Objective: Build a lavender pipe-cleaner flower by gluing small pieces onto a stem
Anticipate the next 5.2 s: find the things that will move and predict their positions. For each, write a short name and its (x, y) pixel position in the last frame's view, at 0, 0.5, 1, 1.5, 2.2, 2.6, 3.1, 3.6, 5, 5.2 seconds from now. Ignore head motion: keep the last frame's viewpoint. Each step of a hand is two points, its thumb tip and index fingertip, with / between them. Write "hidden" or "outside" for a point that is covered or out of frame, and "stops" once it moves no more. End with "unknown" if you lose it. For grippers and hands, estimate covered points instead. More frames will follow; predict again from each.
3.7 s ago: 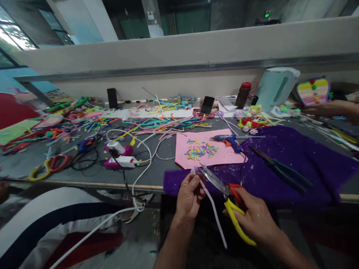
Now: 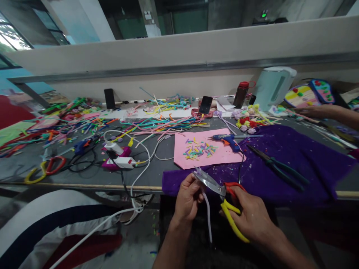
lavender pipe-cleaner flower stem: (207, 202) (208, 202) (207, 201) (202, 201) (198, 209) (197, 209) (198, 210) (198, 214) (191, 215) (195, 201)
scissors with red and yellow handles: (224, 196) (225, 198) (224, 200) (235, 197) (223, 201) (223, 199) (224, 197) (224, 197) (225, 197) (231, 196)
left hand: (201, 180)/(200, 180) (201, 183)/(200, 184) (201, 184)/(200, 184) (195, 181)/(196, 181) (193, 182)/(195, 185) (193, 181)/(197, 185) (194, 181)/(197, 185) (196, 182)/(199, 189) (190, 179)/(193, 186) (193, 179)/(195, 180)
right hand: (225, 208)/(227, 194) (227, 214)/(226, 201) (229, 215)/(222, 202) (234, 211)/(231, 196) (226, 216)/(223, 197) (225, 213)/(223, 196) (226, 210)/(225, 195) (228, 209)/(227, 195) (228, 212)/(225, 195) (230, 209)/(229, 192)

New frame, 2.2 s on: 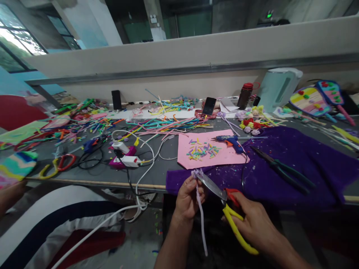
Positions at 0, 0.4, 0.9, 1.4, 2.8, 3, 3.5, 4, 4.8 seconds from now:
lavender pipe-cleaner flower stem: (201, 208) (201, 208) (201, 209) (201, 212) (194, 213) (198, 199) (196, 208) (196, 204) (195, 196)
scissors with red and yellow handles: (226, 200) (226, 199) (227, 197) (226, 197) (228, 197) (234, 196) (235, 200) (233, 201) (261, 180)
left hand: (197, 181)/(198, 185) (197, 180)/(200, 184) (197, 180)/(200, 185) (199, 182)/(203, 188) (194, 178)/(196, 185) (197, 178)/(198, 179) (202, 182)/(200, 181) (200, 179)/(197, 182) (193, 174)/(191, 175)
right hand: (229, 215)/(226, 197) (228, 213)/(226, 196) (229, 210)/(228, 195) (231, 209)/(230, 196) (230, 212)/(228, 195) (233, 209)/(232, 192) (234, 214)/(232, 200) (235, 217)/(231, 200) (262, 192)/(263, 177)

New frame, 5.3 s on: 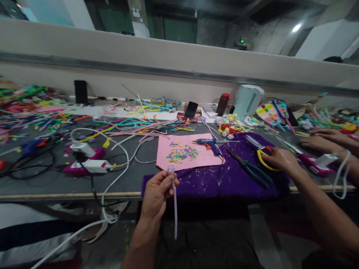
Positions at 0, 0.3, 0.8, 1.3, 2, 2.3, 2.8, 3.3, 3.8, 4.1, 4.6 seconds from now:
lavender pipe-cleaner flower stem: (175, 200) (175, 201) (171, 202) (178, 192) (173, 184) (175, 171) (177, 164) (183, 166) (181, 166) (184, 163) (183, 163)
blue hot glue gun with orange trigger: (210, 144) (210, 144) (210, 144) (210, 144) (210, 144) (210, 144) (209, 143) (211, 138) (213, 130) (210, 132) (204, 141)
left hand: (174, 176)/(174, 177) (175, 179)/(174, 180) (171, 178)/(168, 182) (176, 175)/(175, 172) (176, 163)/(176, 163) (179, 151)/(178, 151) (181, 143)/(182, 147) (180, 146)/(183, 146) (178, 145)/(181, 146) (176, 144)/(179, 144) (177, 145)/(176, 148)
right hand: (260, 154)/(271, 156) (258, 156)/(267, 158) (210, 161)/(209, 161) (194, 155)/(195, 155) (202, 155)/(198, 156) (206, 148)/(203, 148) (213, 144)/(218, 147) (214, 143)/(216, 146) (212, 141)/(212, 140) (208, 145)/(207, 139) (202, 155)/(200, 148)

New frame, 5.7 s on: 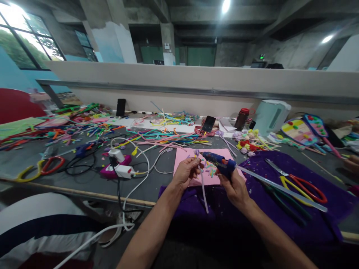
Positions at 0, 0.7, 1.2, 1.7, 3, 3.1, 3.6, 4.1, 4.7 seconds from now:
blue hot glue gun with orange trigger: (222, 162) (221, 162) (221, 164) (222, 164) (222, 164) (222, 164) (226, 160) (228, 157) (230, 159)
right hand: (221, 176)/(219, 172) (221, 175)/(221, 168) (222, 177)/(220, 172) (223, 177)/(220, 172) (223, 176)/(221, 173) (223, 177)/(221, 172) (228, 173)/(225, 171) (229, 157)/(231, 156) (220, 162)/(215, 162)

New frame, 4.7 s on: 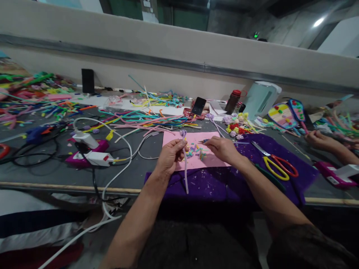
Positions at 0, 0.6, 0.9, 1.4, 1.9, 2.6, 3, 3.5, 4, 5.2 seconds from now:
lavender pipe-cleaner flower stem: (186, 161) (186, 162) (186, 161) (184, 160) (182, 159) (182, 161) (184, 162) (187, 166) (185, 170) (183, 169)
left hand: (187, 142)/(187, 146) (187, 143)/(188, 147) (187, 143)/(188, 146) (184, 141)/(184, 145) (181, 141)/(182, 144) (183, 142)/(183, 145) (185, 143)/(185, 148) (190, 146)/(188, 150) (190, 147)/(189, 153) (188, 147)/(188, 149)
right hand: (209, 146)/(204, 146) (212, 154)/(210, 153) (212, 153)/(210, 154) (213, 154)/(210, 154) (193, 149)/(189, 149) (199, 144)/(197, 142) (197, 142)/(194, 142) (193, 149)/(193, 149) (195, 151)/(193, 151) (193, 148)/(192, 148)

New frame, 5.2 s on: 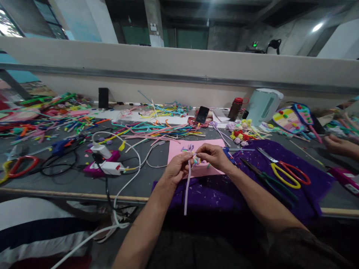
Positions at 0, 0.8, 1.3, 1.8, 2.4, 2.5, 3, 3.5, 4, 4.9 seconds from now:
lavender pipe-cleaner flower stem: (189, 176) (182, 181) (182, 181) (181, 181) (183, 180) (184, 180) (189, 172) (196, 173) (193, 174) (192, 176)
small pipe-cleaner piece: (195, 155) (203, 153) (203, 154) (202, 155) hidden hidden hidden hidden hidden hidden
left hand: (194, 155)/(193, 157) (199, 163)/(201, 169) (200, 163)/(201, 170) (200, 164)/(201, 170) (200, 162)/(202, 167) (198, 158)/(200, 164) (189, 150)/(193, 152) (189, 151)/(190, 149) (192, 153)/(192, 150) (192, 153)/(192, 154)
right hand: (198, 156)/(197, 155) (206, 155)/(204, 156) (207, 157)/(205, 158) (206, 158)/(204, 160) (212, 150)/(205, 147) (214, 144)/(208, 140) (195, 158)/(195, 157) (194, 156)/(197, 162) (191, 159)/(195, 165) (190, 161)/(194, 168)

